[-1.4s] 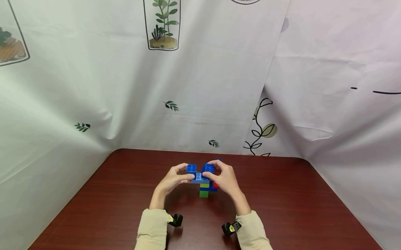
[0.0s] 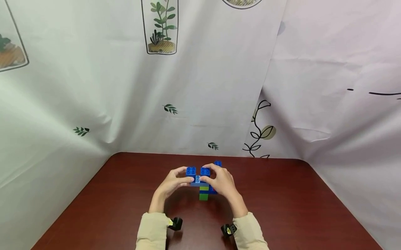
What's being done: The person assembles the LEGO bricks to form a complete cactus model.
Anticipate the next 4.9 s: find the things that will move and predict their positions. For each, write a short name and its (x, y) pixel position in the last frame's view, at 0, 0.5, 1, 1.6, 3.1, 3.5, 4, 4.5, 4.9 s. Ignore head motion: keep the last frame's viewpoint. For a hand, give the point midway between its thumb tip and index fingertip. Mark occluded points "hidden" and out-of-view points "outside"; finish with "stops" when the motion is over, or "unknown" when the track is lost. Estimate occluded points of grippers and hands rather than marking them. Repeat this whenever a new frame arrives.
blue square LEGO brick: (218, 164) (218, 164) (218, 164) (218, 164) (219, 165) (218, 165) (220, 167) (222, 173) (224, 168)
right hand: (198, 174) (198, 176) (199, 176) (213, 162) (217, 165) (215, 166) (217, 167) (221, 172) (221, 165)

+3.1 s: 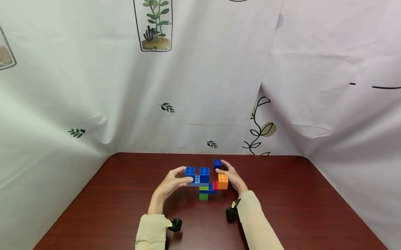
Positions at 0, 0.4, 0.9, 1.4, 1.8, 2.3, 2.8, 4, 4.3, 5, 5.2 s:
blue square LEGO brick: (217, 165) (217, 165) (219, 166) (221, 173) (223, 168) (218, 163) (206, 169) (205, 170) (206, 169) (209, 163) (211, 160)
left hand: (189, 177) (189, 177) (189, 178) (189, 178) (189, 178) (189, 178) (190, 178) (190, 179) (191, 178) (194, 173) (195, 170)
right hand: (217, 165) (215, 165) (217, 166) (220, 171) (220, 165) (214, 161) (200, 167) (200, 170) (200, 171) (206, 161) (209, 157)

